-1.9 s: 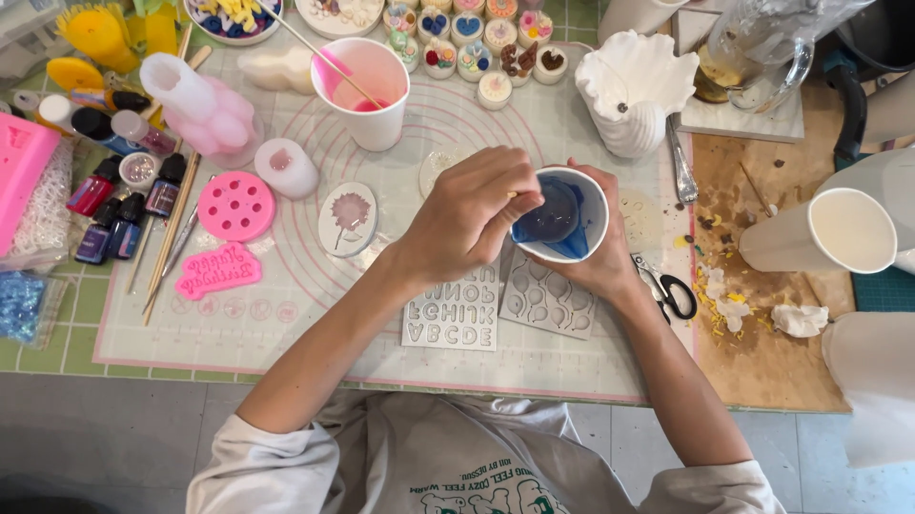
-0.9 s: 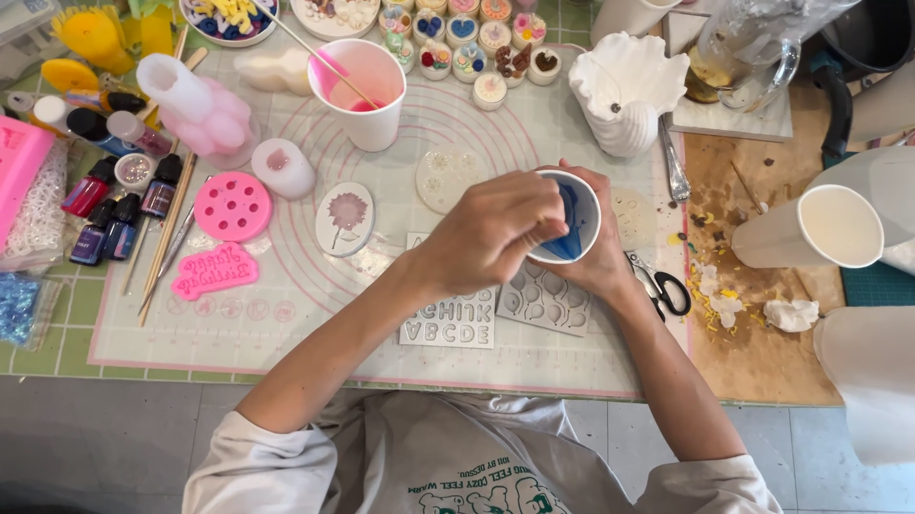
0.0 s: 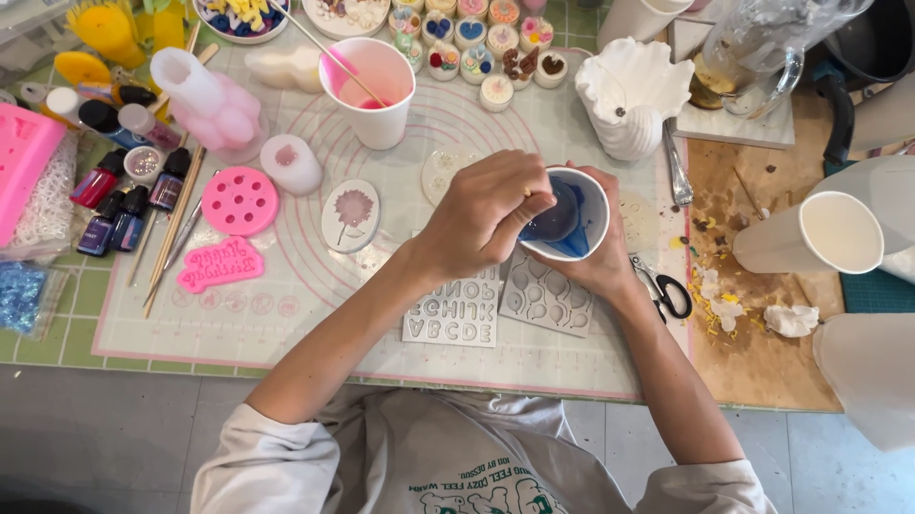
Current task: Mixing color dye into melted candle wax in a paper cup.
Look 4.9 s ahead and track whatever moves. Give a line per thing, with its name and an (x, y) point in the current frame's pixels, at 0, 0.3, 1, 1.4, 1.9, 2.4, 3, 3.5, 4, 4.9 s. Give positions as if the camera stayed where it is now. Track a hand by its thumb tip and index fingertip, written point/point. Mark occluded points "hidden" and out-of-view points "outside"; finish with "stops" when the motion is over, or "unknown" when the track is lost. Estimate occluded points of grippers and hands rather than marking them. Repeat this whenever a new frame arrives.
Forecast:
wooden stirring stick: (528, 194) (537, 195) (544, 214) hidden hidden hidden hidden hidden (515, 231) (519, 232)
left hand: (557, 206)/(542, 202) (558, 207)/(543, 201) (570, 201)/(551, 199) (573, 217)/(557, 205) (571, 229)/(556, 214) (566, 223)/(547, 214) (557, 224)/(538, 217) (563, 247)/(544, 237) (545, 228)/(530, 220) (546, 228)/(531, 222)

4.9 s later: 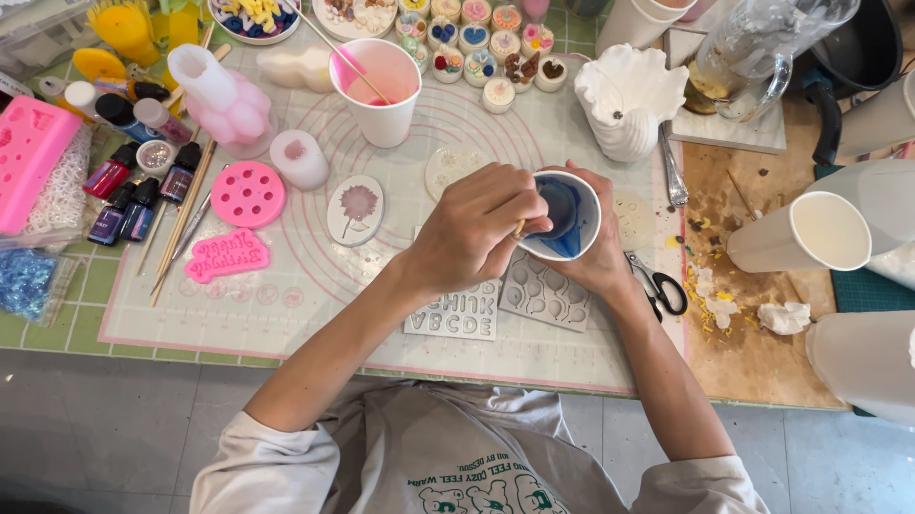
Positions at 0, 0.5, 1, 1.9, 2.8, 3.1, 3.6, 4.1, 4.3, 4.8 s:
wooden stirring stick: (519, 228) (521, 186) (529, 192) (521, 181) (540, 226) (535, 216) (535, 232) (527, 218) (523, 200) (535, 215)
left hand: (545, 225)/(531, 219) (555, 196)/(544, 186) (564, 207)/(540, 194) (552, 199)/(532, 191) (564, 228)/(542, 215) (561, 223)/(539, 209) (565, 232)/(542, 219) (561, 223)/(538, 209) (564, 210)/(535, 200) (568, 214)/(538, 202)

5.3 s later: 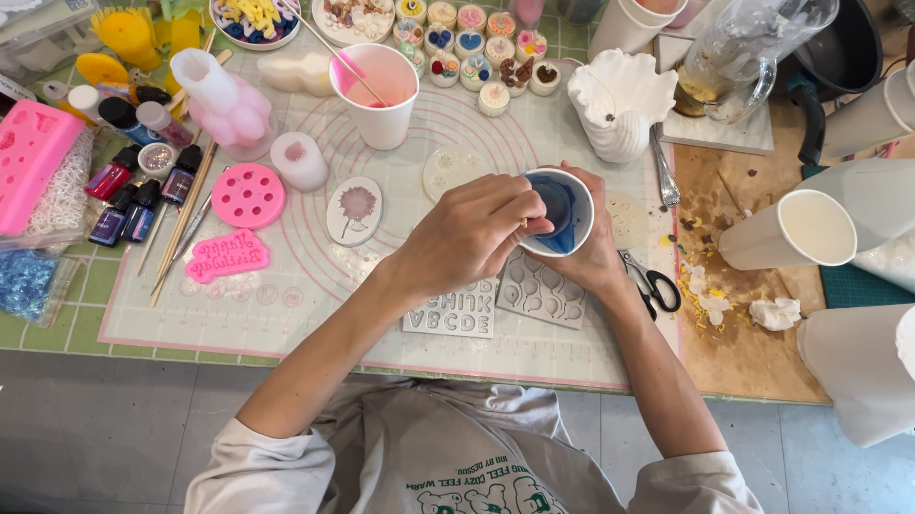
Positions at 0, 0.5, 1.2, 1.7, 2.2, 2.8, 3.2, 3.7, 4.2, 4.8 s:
wooden stirring stick: (523, 224) (532, 235) (516, 224) (514, 236) (512, 242) (506, 224) (508, 223) (508, 229) (510, 218) (500, 219)

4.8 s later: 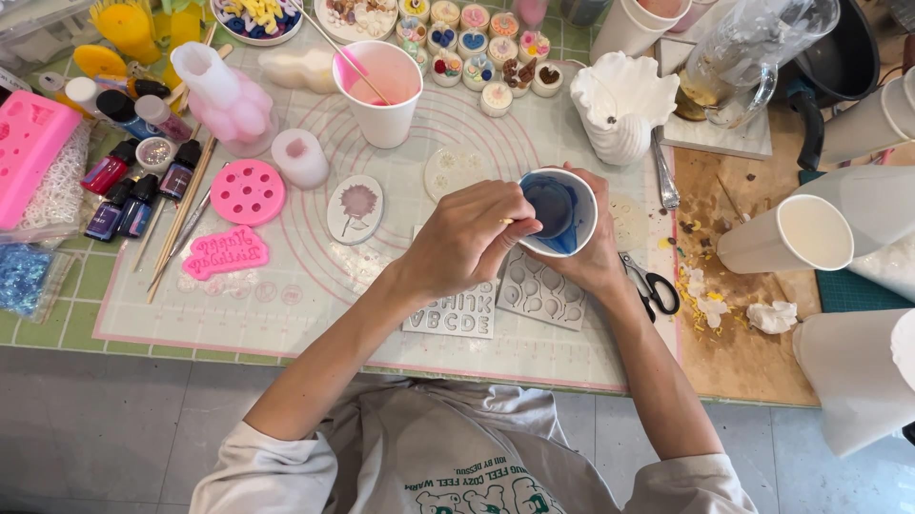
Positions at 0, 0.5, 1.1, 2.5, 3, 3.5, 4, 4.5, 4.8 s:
white paper cup of blue wax: (553, 213) (553, 212) (551, 212) (557, 185) stops
wooden stirring stick: (509, 221) (510, 213) (503, 199) (473, 166) stops
blue dye bottle: (134, 216) (134, 216) (134, 216) (134, 216) (345, 249) (491, 232) (505, 203) (535, 112) (588, 141)
black bottle cap: (144, 188) (144, 188) (144, 188) (144, 188) (381, 222) (532, 233) (553, 201) (662, 169) (620, 194)
left hand: (539, 227)/(523, 217) (536, 222)/(518, 216) (533, 207)/(516, 202) (150, 240)/(110, 225) (332, 279)/(324, 243) (474, 222)/(491, 231) (487, 178)/(506, 213) (542, 130)/(548, 99) (620, 164)/(593, 138)
right hand: (518, 240)/(560, 174) (518, 239)/(561, 172) (519, 238)/(563, 172) (561, 199)/(641, 141) (469, 261)/(464, 208) (520, 242)/(516, 219) (548, 213)/(548, 189) (680, 168)/(684, 156) (563, 230)/(618, 131)

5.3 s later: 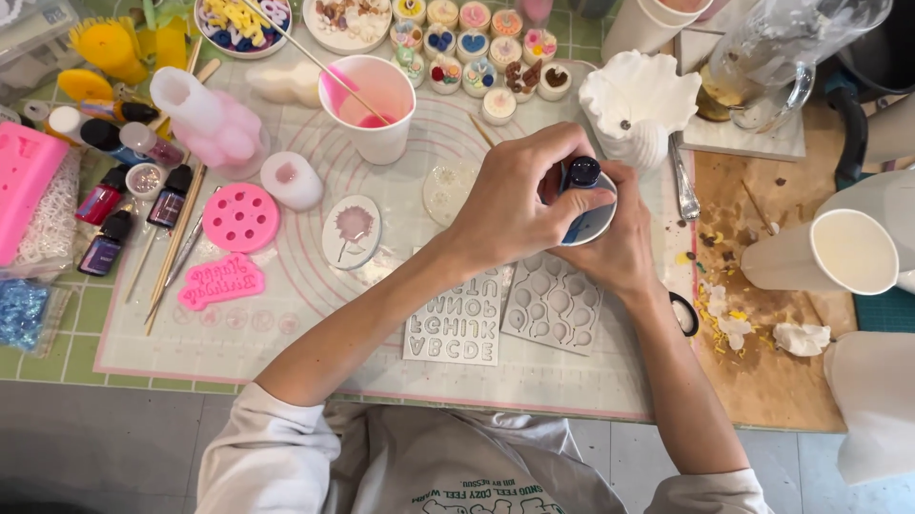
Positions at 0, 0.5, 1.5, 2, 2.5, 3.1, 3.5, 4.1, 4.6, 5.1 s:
white paper cup of blue wax: (582, 213) (582, 215) (581, 217) (561, 198) stops
blue dye bottle: (579, 174) (579, 177) (584, 180) (535, 167) (519, 276) (468, 288) (471, 297) (444, 296) (113, 273) (113, 273)
black bottle cap: hidden hidden hidden (626, 216) (581, 247) (532, 253) (517, 272) (493, 275) (136, 251) (136, 251)
left hand: (609, 197)/(581, 173) (605, 197)/(580, 172) (610, 199)/(582, 172) (564, 202)/(553, 177) (521, 291)/(512, 266) (477, 307)/(481, 277) (457, 299)/(482, 283) (432, 300)/(448, 282) (233, 249)/(178, 213) (272, 251)/(214, 191)
right hand: (541, 229)/(596, 167) (536, 221)/(593, 167) (536, 225)/(593, 171) (634, 214)/(645, 160) (597, 244)/(627, 195) (508, 280)/(501, 252) (510, 297)/(493, 269) (464, 316)/(452, 276) (578, 228)/(665, 169) (536, 224)/(625, 145)

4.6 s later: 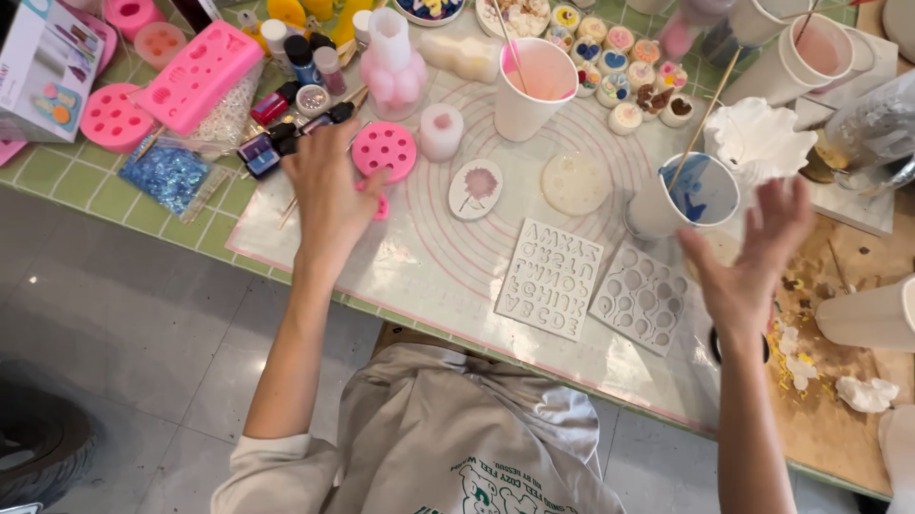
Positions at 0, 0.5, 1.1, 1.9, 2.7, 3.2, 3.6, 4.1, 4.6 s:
white paper cup of blue wax: (686, 197) (690, 200) (771, 213) (725, 226) (708, 249) (709, 253) (710, 252) (709, 249) (713, 244)
wooden stirring stick: (703, 120) (703, 120) (703, 120) (703, 120) (684, 235) (683, 242) (679, 244) (678, 242) (669, 238)
round pink silicone mold: (385, 151) (386, 154) (669, 205) (671, 172) stops
left hand: (373, 174)/(346, 126) (403, 185)/(378, 117) (653, 236)/(667, 165) (672, 224)/(678, 134) (719, 263)/(699, 242) (722, 265)/(702, 246) (717, 265)/(702, 248) (714, 261)/(697, 244) (713, 257)/(691, 244)
right hand: (689, 233)/(798, 191) (645, 222)/(756, 166) (718, 231)/(800, 193) (674, 247)/(760, 196) (646, 267)/(723, 213) (644, 265)/(721, 213) (644, 265)/(723, 213) (646, 259)/(723, 213) (650, 255)/(733, 211)

